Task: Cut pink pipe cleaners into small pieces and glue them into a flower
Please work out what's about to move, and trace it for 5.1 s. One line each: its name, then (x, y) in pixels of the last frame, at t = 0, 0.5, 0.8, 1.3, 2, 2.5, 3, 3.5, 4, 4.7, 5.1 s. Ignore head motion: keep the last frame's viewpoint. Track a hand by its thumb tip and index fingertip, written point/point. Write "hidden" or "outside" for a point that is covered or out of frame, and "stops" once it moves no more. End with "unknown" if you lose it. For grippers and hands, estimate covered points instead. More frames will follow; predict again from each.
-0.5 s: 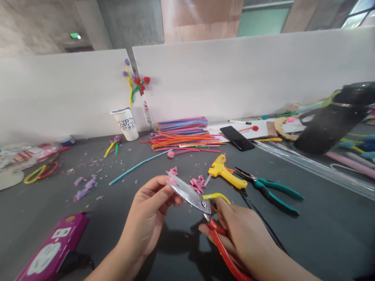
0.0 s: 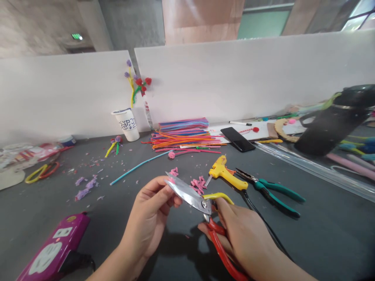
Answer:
scissors with red and yellow handles: (209, 212) (208, 211) (208, 212) (209, 211) (214, 196) (216, 199) (214, 214) (212, 213) (213, 214) (219, 196) (214, 199)
small pink pipe cleaner piece: (172, 181) (171, 180) (171, 181) (173, 184) (204, 215) (188, 191) (175, 183) (173, 183) (173, 183) (207, 217) (205, 218)
left hand: (175, 186)/(175, 187) (174, 184)/(174, 186) (174, 184)/(174, 187) (176, 185)/(176, 189) (205, 210)/(207, 219) (192, 197)/(190, 199) (179, 188)/(180, 189) (179, 187)/(178, 190) (178, 187)/(176, 192) (209, 217)/(211, 226) (206, 218)/(208, 218)
right hand: (204, 220)/(216, 219) (200, 220)/(214, 217) (201, 221)/(215, 221) (204, 216)/(218, 222) (205, 209)/(208, 212) (205, 217)/(221, 215) (205, 232)/(220, 222) (207, 223)/(219, 222) (212, 222)/(225, 223) (206, 211)/(209, 213) (206, 212)/(215, 216)

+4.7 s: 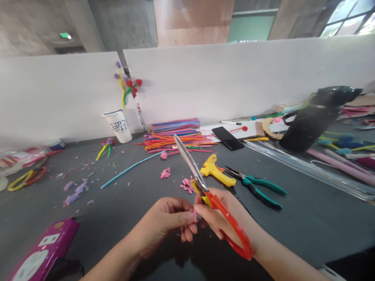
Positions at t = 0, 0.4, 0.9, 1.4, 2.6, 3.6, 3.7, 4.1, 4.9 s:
scissors with red and yellow handles: (206, 194) (202, 196) (202, 211) (202, 209) (210, 203) (214, 197) (206, 205) (204, 210) (202, 210)
small pink pipe cleaner piece: (195, 214) (194, 215) (163, 182) (162, 182) (178, 192) (181, 197) (171, 189) (164, 182) (161, 182)
left hand: (196, 214)/(198, 223) (194, 216)/(196, 215) (166, 187)/(166, 188) (165, 186)/(166, 187) (180, 195)/(181, 201) (185, 200)/(183, 203) (177, 191)/(176, 195) (168, 185)/(168, 186) (165, 185)/(165, 189)
right hand: (194, 208)/(197, 211) (194, 209)/(203, 213) (194, 228)/(208, 218) (192, 223)/(207, 214) (198, 210)/(210, 218) (199, 207)/(209, 214) (197, 220)/(214, 220) (195, 228)/(208, 214) (194, 222)/(208, 212)

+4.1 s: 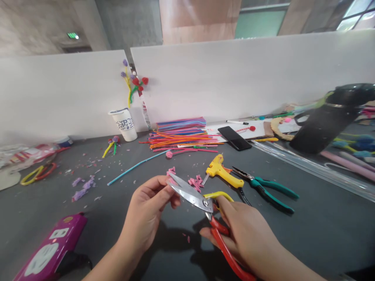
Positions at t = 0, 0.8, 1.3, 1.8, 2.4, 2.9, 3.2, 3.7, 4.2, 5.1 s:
scissors with red and yellow handles: (211, 211) (209, 210) (211, 209) (213, 193) (215, 189) (215, 197) (214, 218) (213, 218) (212, 218) (218, 202)
small pink pipe cleaner piece: (172, 181) (169, 181) (168, 182) (201, 212) (204, 213) (187, 193) (176, 186) (174, 185) (173, 185) (190, 198)
left hand: (176, 184)/(176, 185) (173, 185)/(173, 188) (173, 184)/(172, 189) (203, 214)/(201, 217) (207, 229)/(207, 231) (191, 198)/(188, 200) (179, 189)/(180, 193) (180, 190)/(178, 194) (179, 189)/(179, 194) (191, 201)/(190, 206)
right hand: (202, 229)/(216, 215) (201, 223)/(215, 213) (204, 219)/(221, 217) (201, 206)/(206, 211) (202, 204)/(203, 210) (203, 214)/(217, 213) (206, 233)/(222, 227) (204, 229)/(217, 227) (203, 228)/(215, 227) (203, 208)/(214, 216)

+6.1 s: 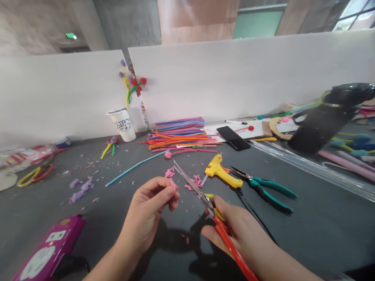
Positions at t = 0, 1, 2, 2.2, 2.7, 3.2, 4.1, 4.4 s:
scissors with red and yellow handles: (213, 212) (211, 216) (210, 217) (211, 217) (215, 208) (215, 202) (216, 192) (218, 191)
left hand: (176, 187)/(175, 189) (175, 190)/(174, 193) (176, 190)/(175, 193) (176, 190)/(175, 193) (174, 186)/(174, 191) (179, 184)/(183, 186) (165, 176)/(167, 179) (183, 183)/(181, 187)
right hand: (204, 227)/(219, 223) (201, 225)/(211, 221) (201, 227)/(213, 225) (200, 227)/(213, 224) (206, 217)/(223, 221) unknown

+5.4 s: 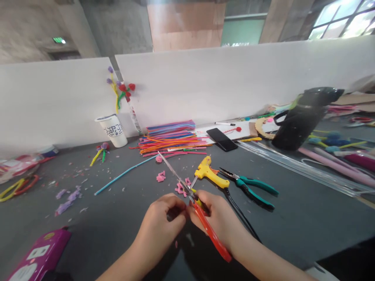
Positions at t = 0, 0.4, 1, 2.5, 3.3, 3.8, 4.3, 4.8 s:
scissors with red and yellow handles: (195, 202) (198, 208) (198, 211) (199, 209) (199, 199) (202, 211) (199, 212) (198, 211)
small pink pipe cleaner piece: (187, 210) (159, 184) (158, 183) (158, 183) (191, 217) (160, 185) stops
left hand: (183, 212)/(188, 214) (163, 188)/(162, 188) (161, 188)/(161, 187) (163, 188)/(163, 191) (191, 221)/(195, 221) (165, 189)/(165, 192) stops
right hand: (193, 213)/(200, 214) (194, 222)/(202, 215) (192, 221)/(202, 214) (194, 218)/(210, 219) (192, 212)/(195, 214) (194, 228)/(207, 218) (190, 227)/(204, 216) (190, 225)/(204, 217)

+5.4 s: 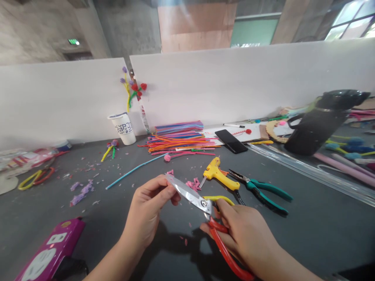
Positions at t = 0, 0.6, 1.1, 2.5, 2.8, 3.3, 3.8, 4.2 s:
scissors with red and yellow handles: (209, 212) (218, 194) (209, 197) (209, 211) (209, 211) (210, 212) (209, 212) (221, 197)
small pink pipe cleaner piece: (171, 182) (203, 213) (202, 214) (170, 181) (170, 182) (171, 182) (170, 182) (200, 212)
left hand: (175, 187)/(176, 188) (206, 216)/(205, 223) (199, 215)/(204, 218) (176, 185)/(176, 189) (176, 185)/(176, 190) (175, 186)/(175, 190) (176, 185)/(175, 189) (203, 214)/(202, 219)
right hand: (202, 224)/(218, 222) (204, 205)/(205, 209) (203, 211)/(211, 214) (200, 223)/(215, 216) (200, 223)/(217, 219) (201, 223)/(218, 219) (203, 221)/(220, 221) (206, 207)/(208, 211)

